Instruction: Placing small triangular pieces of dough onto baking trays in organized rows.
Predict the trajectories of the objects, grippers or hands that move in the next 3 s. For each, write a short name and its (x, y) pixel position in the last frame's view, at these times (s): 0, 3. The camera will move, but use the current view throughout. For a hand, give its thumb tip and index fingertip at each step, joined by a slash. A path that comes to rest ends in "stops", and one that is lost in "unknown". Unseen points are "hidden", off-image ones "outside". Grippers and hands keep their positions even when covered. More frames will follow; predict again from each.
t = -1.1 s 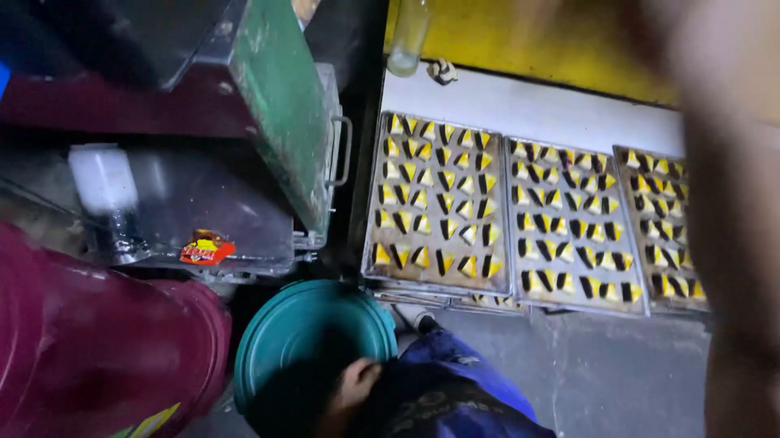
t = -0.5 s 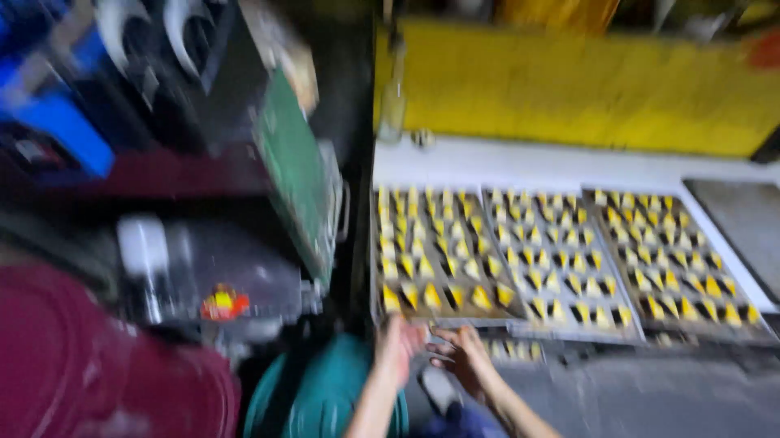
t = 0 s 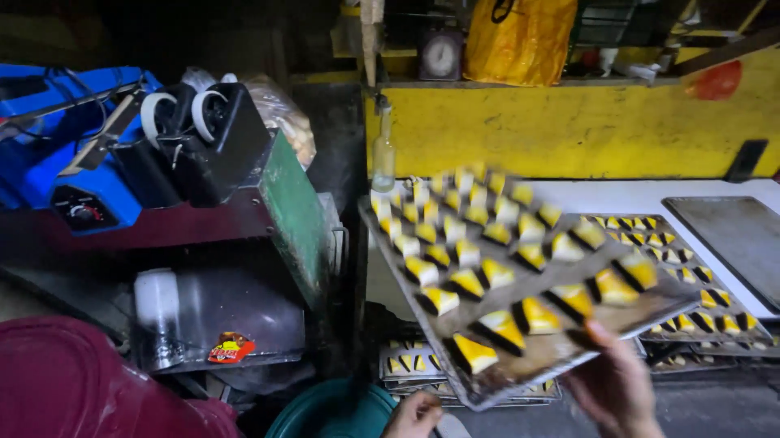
right hand: (590, 328)/(573, 316) (519, 409)/(505, 404)

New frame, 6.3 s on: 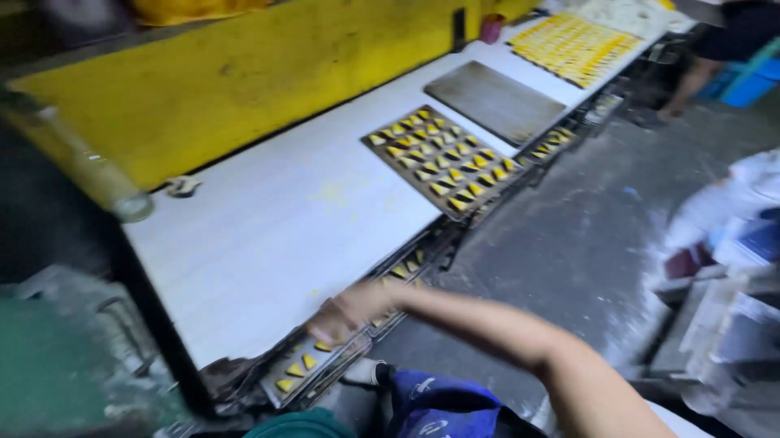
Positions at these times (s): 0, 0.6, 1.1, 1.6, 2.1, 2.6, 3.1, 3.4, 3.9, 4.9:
metal tray of dough triangles: (441, 161) (441, 161) (461, 163) (611, 278) (660, 233) (588, 176) (545, 186) hidden hidden hidden
right hand: (325, 328)/(337, 328) (496, 204)/(498, 215) (503, 169)/(479, 170) (679, 315)/(660, 297) (693, 260)/(685, 251) (618, 189)/(612, 191) (565, 195)/(565, 198) (526, 168)/(525, 168) (534, 175)/(529, 174) (542, 81)/(536, 81)

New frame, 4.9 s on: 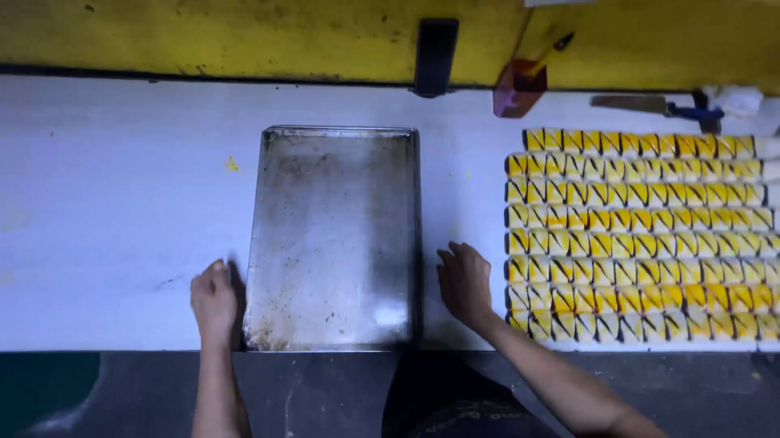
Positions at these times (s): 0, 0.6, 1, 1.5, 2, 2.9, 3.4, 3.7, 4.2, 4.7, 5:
stained metal baking tray: (335, 237) (399, 224) stops
bunch of yellow dough triangles: (555, 141) (555, 141) (555, 141) (565, 129) (531, 123) (374, 146) (395, 141) (403, 133) (401, 141) stops
bunch of yellow dough triangles: (536, 165) (536, 165) (536, 165) (536, 165) (536, 165) (536, 165) (536, 165) (536, 165) (536, 165) (536, 165) (560, 152)
left hand: (216, 254)/(231, 268) (338, 214)/(322, 213) (515, 148)/(510, 131) (565, 126)/(571, 114) (529, 123)/(532, 105) (361, 138)/(364, 124) (389, 134)/(390, 120) (417, 134)/(414, 128) (437, 133)/(435, 121) (551, 140)/(556, 126) (568, 152)/(572, 137)
right hand: (439, 256)/(442, 243) (475, 239)/(482, 217) (591, 135)/(590, 125) (589, 127)/(588, 116) (542, 130)/(535, 106) (370, 135)/(374, 129) (403, 136)/(399, 129) (431, 130)/(429, 120) (447, 137)/(445, 132) (590, 145)/(586, 135) (586, 138)/(579, 136)

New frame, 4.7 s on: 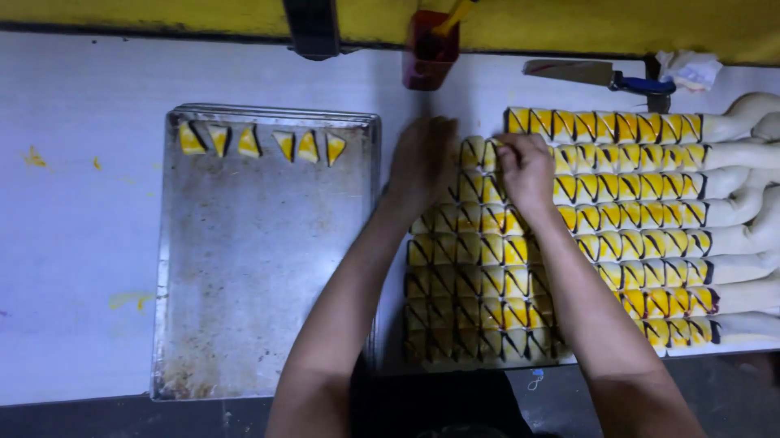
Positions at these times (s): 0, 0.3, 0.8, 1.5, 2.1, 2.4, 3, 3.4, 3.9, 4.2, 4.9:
bunch of yellow dough triangles: (466, 153) (474, 151) (438, 155) (213, 175) (254, 185) (274, 184) (266, 183) (258, 190) stops
bunch of yellow dough triangles: (461, 187) (461, 187) (461, 187) (461, 187) (461, 187) (461, 187) (461, 187) (461, 187) (426, 191) (419, 202) (216, 221)
left hand: (447, 147)/(454, 129) (472, 159)/(477, 139) (425, 156)/(433, 141) (170, 186)/(166, 167) (227, 185)/(226, 174) (261, 187)/(262, 178) (311, 200)/(314, 181) (455, 183)/(457, 168) (416, 201)/(418, 179) (397, 207)/(402, 189) (174, 238)/(173, 219)
right hand: (496, 151)/(492, 139) (494, 140)/(488, 137) (441, 162)/(442, 139) (185, 178)/(192, 163) (244, 195)/(245, 177) (275, 198)/(276, 172) (326, 190)/(326, 180) (487, 188)/(490, 177) (443, 197)/(441, 170) (414, 210)/(420, 182) (189, 239)/(200, 221)

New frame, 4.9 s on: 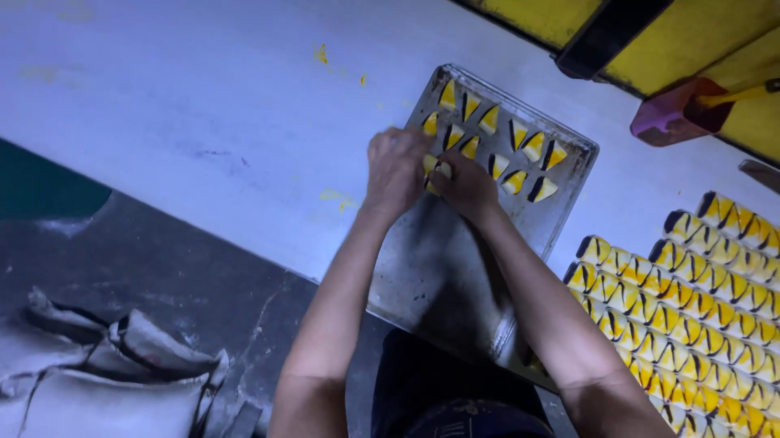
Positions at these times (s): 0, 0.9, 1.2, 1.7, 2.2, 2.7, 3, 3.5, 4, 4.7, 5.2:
bunch of yellow dough triangles: (433, 170) (484, 208) (476, 195) (465, 196) stops
bunch of yellow dough triangles: (612, 262) (612, 262) (612, 262) (612, 262) (633, 276) (602, 266) (459, 237) (418, 210) (444, 234) (452, 226) (447, 228)
left hand: (421, 170)/(430, 155) (488, 204)/(492, 193) (516, 218)/(521, 201) (601, 243)/(607, 232) (636, 284)/(661, 259) (599, 279)/(623, 263) (455, 246)/(456, 224) (400, 212)/(408, 195) (430, 226)/(437, 213) (478, 254)/(484, 241) (550, 283)/(567, 271)
right hand: (431, 176)/(437, 165) (501, 215)/(507, 202) (524, 221)/(530, 209) (632, 281)/(635, 271) (660, 280)/(661, 267) (609, 283)/(624, 259) (459, 250)/(465, 235) (409, 220)/(417, 205) (445, 242)/(449, 224) (502, 265)/(512, 251) (608, 306)/(610, 297)

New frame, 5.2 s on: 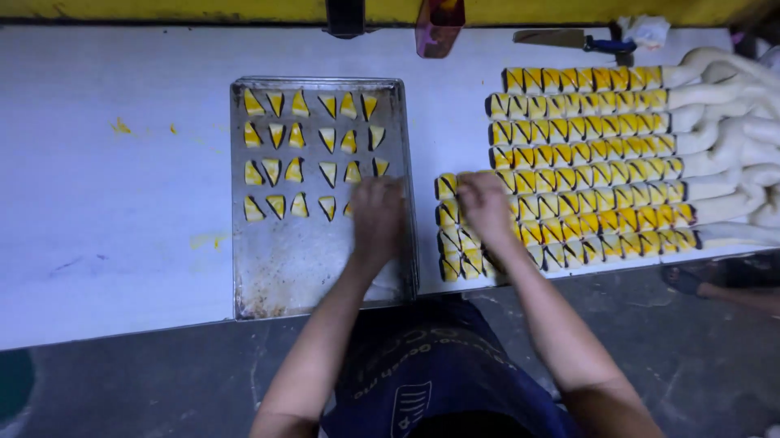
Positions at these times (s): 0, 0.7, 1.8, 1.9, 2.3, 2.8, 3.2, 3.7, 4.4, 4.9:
bunch of yellow dough triangles: (463, 185) (449, 178) (281, 235) (283, 230) (310, 231) (339, 247) (334, 234) (314, 240) stops
left hand: (402, 198)/(405, 181) (448, 185)/(450, 168) (241, 250)/(229, 237) (255, 250)/(242, 230) (283, 245)/(272, 227) (321, 242)/(320, 236) (350, 243)/(346, 229) (402, 243)/(403, 233) (478, 216)/(476, 188) (443, 224)/(447, 205)
right hand: (458, 189)/(456, 182) (477, 184)/(473, 167) (259, 250)/(263, 234) (266, 250)/(268, 234) (289, 246)/(287, 222) (338, 254)/(340, 224) (369, 245)/(366, 221) (444, 235)/(442, 224) (512, 204)/(502, 190) (465, 220)/(465, 193)

